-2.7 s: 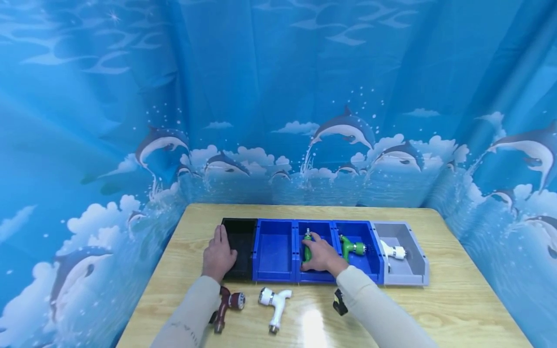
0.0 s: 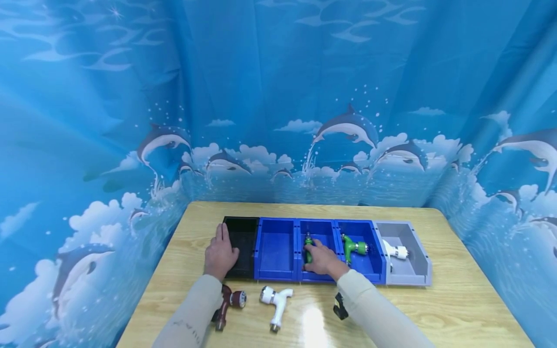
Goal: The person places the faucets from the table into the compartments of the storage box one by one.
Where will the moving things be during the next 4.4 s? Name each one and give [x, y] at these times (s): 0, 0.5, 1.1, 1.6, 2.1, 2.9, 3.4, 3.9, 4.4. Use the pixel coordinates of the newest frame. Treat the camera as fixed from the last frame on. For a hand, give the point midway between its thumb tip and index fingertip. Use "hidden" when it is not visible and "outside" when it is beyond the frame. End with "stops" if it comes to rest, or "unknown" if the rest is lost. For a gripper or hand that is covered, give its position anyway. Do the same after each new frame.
right hand: [302, 258] [301, 257] [301, 257] [301, 258] [296, 266] [288, 278] [278, 298] [275, 305] [273, 307]

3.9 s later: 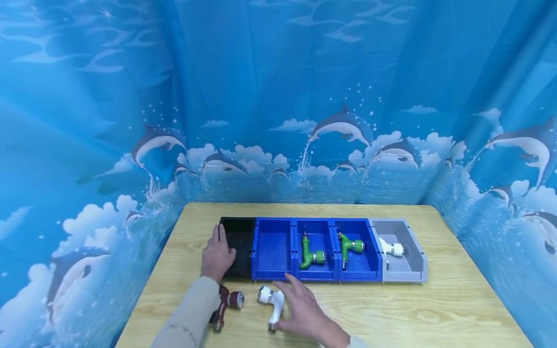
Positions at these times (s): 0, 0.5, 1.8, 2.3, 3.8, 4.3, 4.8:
right hand: [272, 305] [271, 307] [264, 313] [263, 318] stops

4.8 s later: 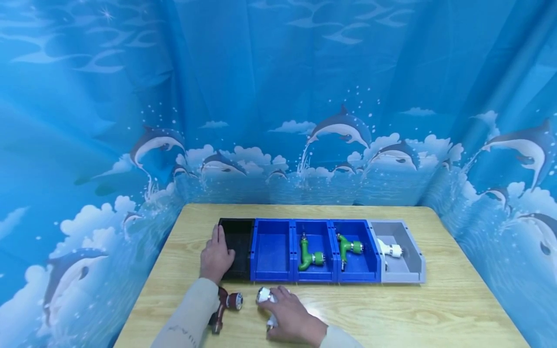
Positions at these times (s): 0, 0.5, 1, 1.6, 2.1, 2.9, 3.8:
white plastic faucet: [273, 303] [273, 302] [273, 304] [276, 307] [278, 307] [276, 305] [274, 290]
right hand: [261, 322] [262, 322] [261, 324] [265, 325] [266, 326] [264, 324] [263, 307]

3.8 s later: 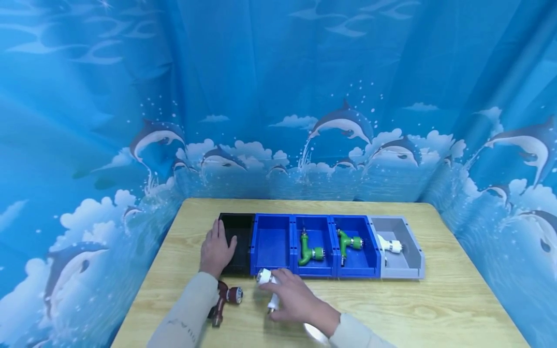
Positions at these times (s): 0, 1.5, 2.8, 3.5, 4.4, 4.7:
white plastic faucet: [274, 285] [281, 256] [277, 245] hidden [274, 247] [273, 246]
right hand: [263, 302] [269, 269] [266, 258] unknown

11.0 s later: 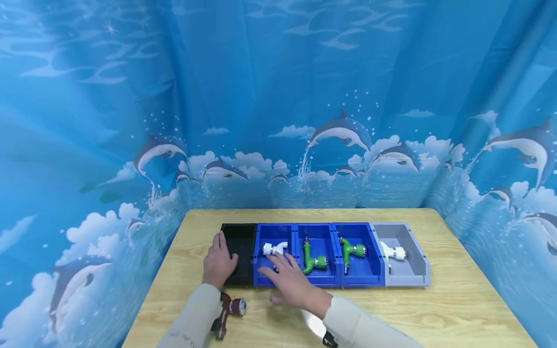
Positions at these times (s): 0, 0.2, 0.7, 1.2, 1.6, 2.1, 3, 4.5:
right hand: [263, 283] [264, 287] [262, 293] [257, 301] [257, 301] [250, 308] [234, 320] [222, 330]

